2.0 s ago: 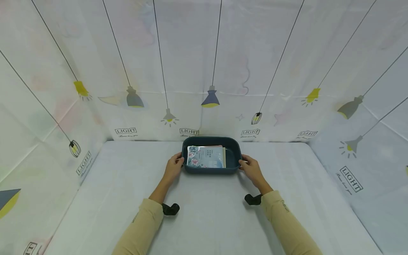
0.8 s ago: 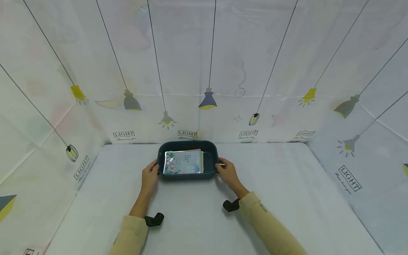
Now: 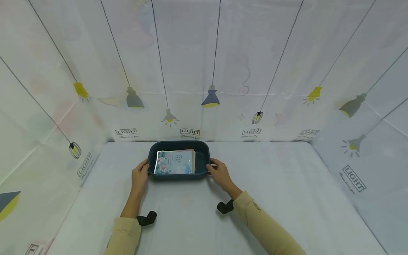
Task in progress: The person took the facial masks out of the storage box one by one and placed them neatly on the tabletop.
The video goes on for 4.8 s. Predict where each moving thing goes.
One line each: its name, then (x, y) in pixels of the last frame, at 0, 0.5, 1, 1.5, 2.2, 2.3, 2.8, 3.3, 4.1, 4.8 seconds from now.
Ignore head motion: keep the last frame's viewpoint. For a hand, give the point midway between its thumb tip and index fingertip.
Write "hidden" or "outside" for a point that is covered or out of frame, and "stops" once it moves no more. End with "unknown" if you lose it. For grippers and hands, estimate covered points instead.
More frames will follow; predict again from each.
blue floral facial mask packet: (173, 162) (173, 162) (173, 162) (173, 162) (173, 162) (173, 162) (170, 161) (171, 159) (186, 153) (205, 148)
right hand: (212, 161) (214, 163) (218, 155) (207, 150) (194, 162) (194, 161) (191, 161) (190, 158) (205, 149) (226, 144)

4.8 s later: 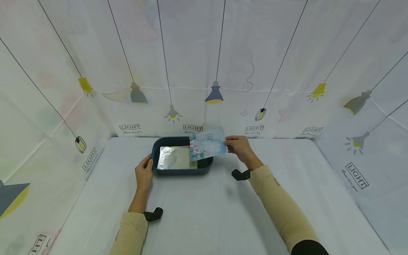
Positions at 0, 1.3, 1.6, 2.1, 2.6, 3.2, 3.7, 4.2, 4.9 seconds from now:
blue floral facial mask packet: (208, 145) (233, 152) (234, 154) stops
right hand: (229, 140) (253, 150) (253, 153) (254, 156) (249, 150) (225, 140) (207, 145) (201, 155) (198, 157)

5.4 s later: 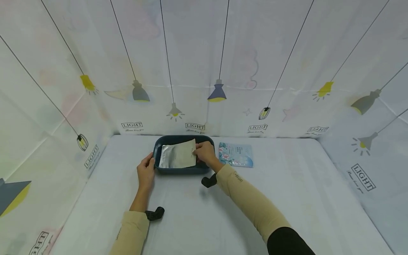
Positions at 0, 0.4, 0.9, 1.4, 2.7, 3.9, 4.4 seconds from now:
cream facial mask packet: (178, 155) (183, 154) (191, 150) (199, 145) (235, 140) (255, 148) (264, 151)
right hand: (199, 151) (204, 148) (211, 143) (220, 137) (257, 135) (277, 144) (286, 148)

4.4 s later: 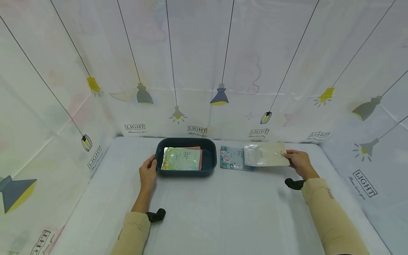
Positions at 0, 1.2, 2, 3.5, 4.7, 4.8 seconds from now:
cream facial mask packet: (266, 154) (276, 162) stops
right hand: (287, 152) (297, 160) (294, 157) (237, 144) (202, 156) (202, 157)

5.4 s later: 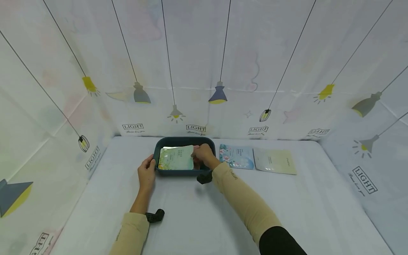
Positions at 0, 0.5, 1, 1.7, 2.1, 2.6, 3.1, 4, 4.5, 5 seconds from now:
green floral facial mask packet: (177, 158) (175, 158) (178, 156) (184, 153) (191, 153) (200, 152) (211, 154) (231, 164) (239, 173) (239, 181)
right hand: (198, 154) (195, 153) (198, 151) (205, 148) (213, 148) (223, 148) (234, 150) (254, 160) (261, 169) (261, 178)

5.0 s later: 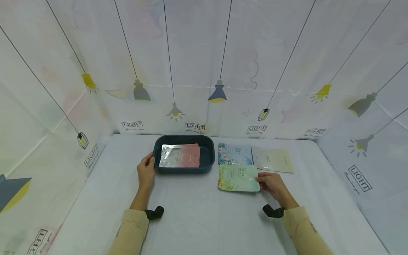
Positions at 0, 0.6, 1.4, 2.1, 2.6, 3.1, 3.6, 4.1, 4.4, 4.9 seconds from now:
right hand: (259, 176) (261, 180) (251, 165) (231, 149) (217, 144) (203, 146) (201, 154) (199, 156) (199, 154) (200, 150)

